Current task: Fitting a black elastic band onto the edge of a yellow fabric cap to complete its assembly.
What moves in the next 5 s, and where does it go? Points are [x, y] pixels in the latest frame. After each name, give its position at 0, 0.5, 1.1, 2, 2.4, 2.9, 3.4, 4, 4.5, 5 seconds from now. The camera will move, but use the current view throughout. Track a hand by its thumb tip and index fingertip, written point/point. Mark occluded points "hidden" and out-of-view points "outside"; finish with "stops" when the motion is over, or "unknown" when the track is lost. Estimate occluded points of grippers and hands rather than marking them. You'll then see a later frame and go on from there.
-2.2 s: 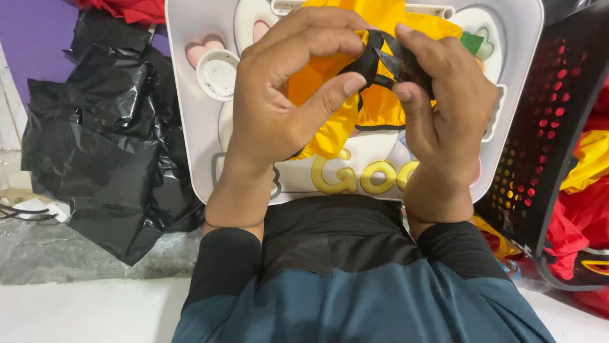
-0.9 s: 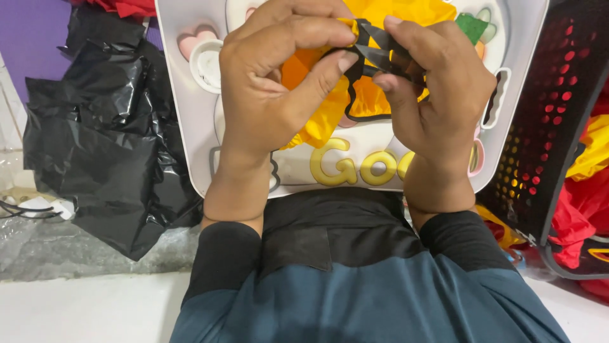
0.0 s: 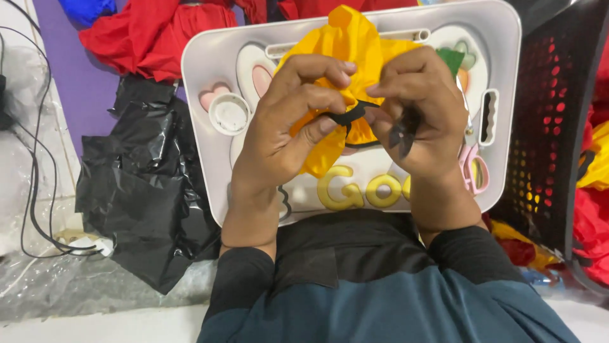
black thread snips: [405, 129] [402, 125] [408, 128] [406, 130] [409, 131] [410, 119] [390, 119] [403, 128] [407, 139] [411, 121]
left hand: [332, 118]/[344, 110] [354, 112]/[345, 101] [329, 92]/[344, 87] [339, 103]/[339, 105] [329, 96]/[332, 103] [362, 117]/[353, 98] [359, 113]/[350, 109] [360, 126]/[346, 105] [358, 138]/[344, 123] [369, 135]/[351, 122]
right hand: [367, 105]/[373, 90] [364, 106]/[378, 95] [365, 110]/[381, 91] [366, 123]/[371, 99] [364, 118]/[377, 100] [375, 99]/[392, 92] [363, 96]/[366, 101] [360, 124]/[366, 95] [358, 137]/[359, 111] [361, 127]/[364, 116]

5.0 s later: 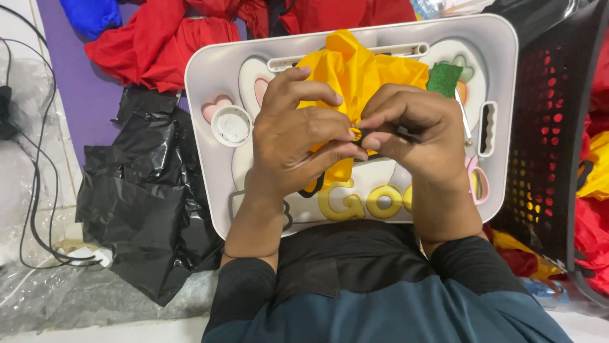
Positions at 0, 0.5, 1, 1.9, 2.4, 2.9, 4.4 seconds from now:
yellow fabric cap with black elastic trim: [354, 92] [363, 83] [351, 77] [342, 75] [352, 74] [357, 71] [347, 78]
black thread snips: [407, 133] [433, 119] [411, 121] [389, 131] [401, 140] [419, 142] [413, 117]
left hand: [366, 148]/[349, 135] [360, 110]/[355, 98] [341, 103]/[336, 104] [292, 99]/[285, 100] [284, 103]/[306, 114] [269, 121]/[279, 125] [336, 117]/[294, 44]
right hand: [359, 140]/[362, 129] [392, 101]/[393, 101] [373, 127]/[400, 75] [353, 131]/[372, 99] [404, 85]/[410, 97] [429, 89]/[432, 104] [409, 76]/[410, 84]

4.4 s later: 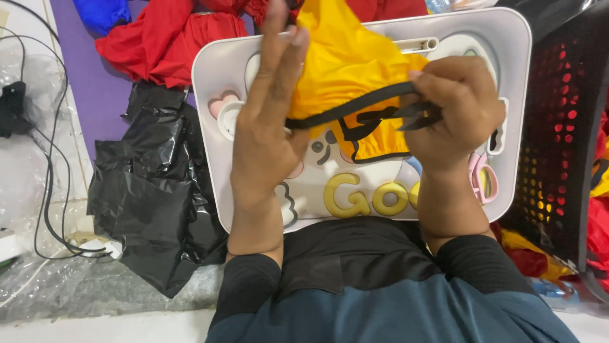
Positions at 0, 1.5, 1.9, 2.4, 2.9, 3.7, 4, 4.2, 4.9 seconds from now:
yellow fabric cap with black elastic trim: [352, 74] [339, 63] [322, 69] [320, 69] [329, 66] [350, 68] [343, 71] [343, 67] [357, 70]
black thread snips: [419, 114] [436, 93] [414, 118] [399, 112] [382, 116] [418, 108] [413, 122] [398, 122] [432, 109]
left hand: [340, 113]/[299, 39] [394, 125]/[396, 121] [337, 95]/[329, 65] [326, 91]/[314, 67] [329, 93]/[328, 57] [309, 93]/[315, 105] [301, 90]/[312, 103] [317, 91]/[322, 111] [296, 97]/[308, 109]
right hand: [416, 73]/[416, 81] [421, 68]/[436, 79] [366, 128]/[394, 96] [368, 100]/[391, 76] [374, 79]/[379, 82] [410, 67]/[414, 68] [370, 110]/[397, 86] [390, 89]/[403, 84] [433, 75]/[445, 75]

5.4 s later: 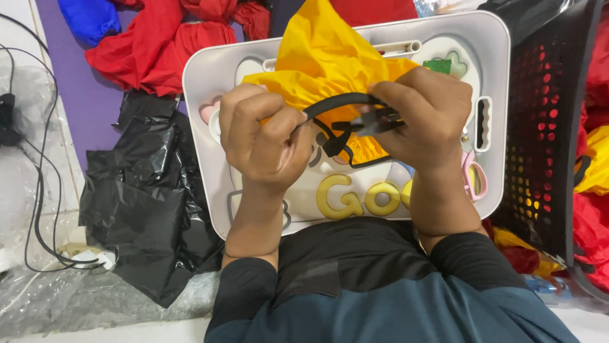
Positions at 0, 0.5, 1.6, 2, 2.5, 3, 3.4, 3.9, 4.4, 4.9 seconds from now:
yellow fabric cap with black elastic trim: [328, 76] [340, 77] [336, 82] [338, 83] [344, 91] [343, 90] [343, 92] [343, 89] [333, 90] [337, 80]
black thread snips: [377, 121] [421, 112] [394, 121] [376, 145] [412, 125] [414, 110] [388, 135] [401, 129] [443, 151] [348, 138]
left hand: [279, 105]/[297, 117] [272, 106]/[292, 112] [308, 103]/[316, 115] [312, 114]/[319, 122] [302, 105]/[306, 119] [274, 98]/[288, 114] [297, 103]/[306, 119] [273, 103]/[284, 120] [268, 89]/[269, 96] [271, 93]/[270, 103]
right hand: [357, 107]/[375, 90] [427, 71]/[427, 76] [389, 88]/[397, 89] [363, 116]/[374, 106] [410, 88]/[424, 95] [399, 84]/[414, 78] [395, 88]/[395, 97] [397, 98]/[416, 97] [407, 137]/[399, 129] [337, 137]/[317, 117]

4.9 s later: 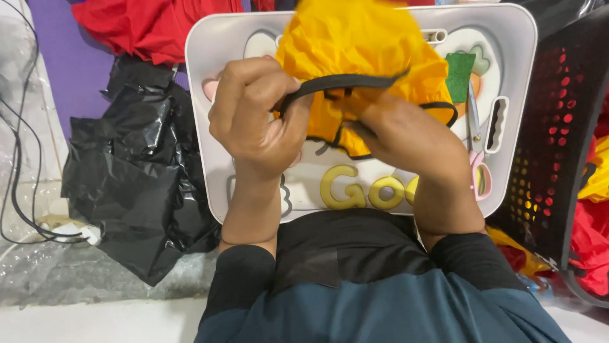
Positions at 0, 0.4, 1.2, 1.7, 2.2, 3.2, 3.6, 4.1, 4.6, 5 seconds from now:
yellow fabric cap with black elastic trim: [362, 65] [357, 63] [363, 67] [362, 68] [366, 67] [368, 67] [366, 73] [378, 69] [354, 76] [352, 76]
black thread snips: [362, 129] [383, 128] [441, 128] [436, 133] [441, 128] [433, 126] [413, 117] [442, 132] [457, 123] [426, 133]
left hand: [293, 73]/[293, 84] [309, 76]/[306, 86] [335, 89]/[343, 116] [325, 86]/[341, 117] [326, 84]/[345, 114] [309, 83]/[318, 108] [313, 81]/[324, 111] [320, 83]/[334, 113] [304, 83]/[314, 108] [307, 85]/[323, 106]
right hand: [350, 127]/[331, 104] [363, 102]/[340, 94] [432, 88]/[423, 94] [423, 90]/[420, 100] [439, 90]/[436, 96] [432, 84]/[435, 91] [399, 85]/[406, 89] [443, 79]/[435, 86] [448, 74]/[455, 82] [374, 128]/[411, 90]

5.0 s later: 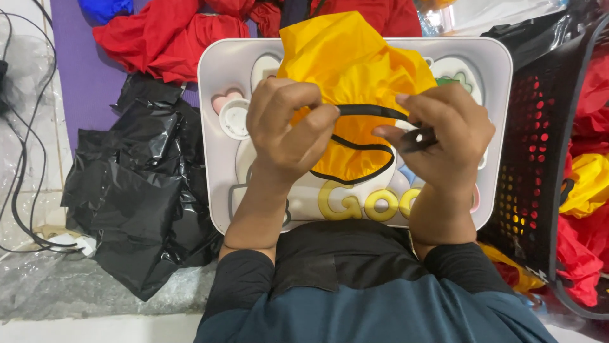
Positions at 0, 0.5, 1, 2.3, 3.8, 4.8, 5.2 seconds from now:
yellow fabric cap with black elastic trim: [354, 88] [360, 81] [343, 82] [361, 79] [372, 82] stops
black thread snips: [419, 138] [439, 130] [417, 134] [443, 111] [383, 97] [368, 108] [365, 110]
left hand: [315, 93]/[329, 111] [308, 82]/[321, 111] [317, 81]/[333, 108] [363, 109]/[337, 97] [367, 111]/[359, 98] [351, 109]/[349, 89] [356, 115]/[350, 97]
right hand: [373, 134]/[405, 102] [435, 97]/[439, 100] [396, 105]/[410, 97] [436, 82]/[444, 80] [376, 104]/[383, 62] [372, 125]/[384, 99] [371, 125]/[380, 104]

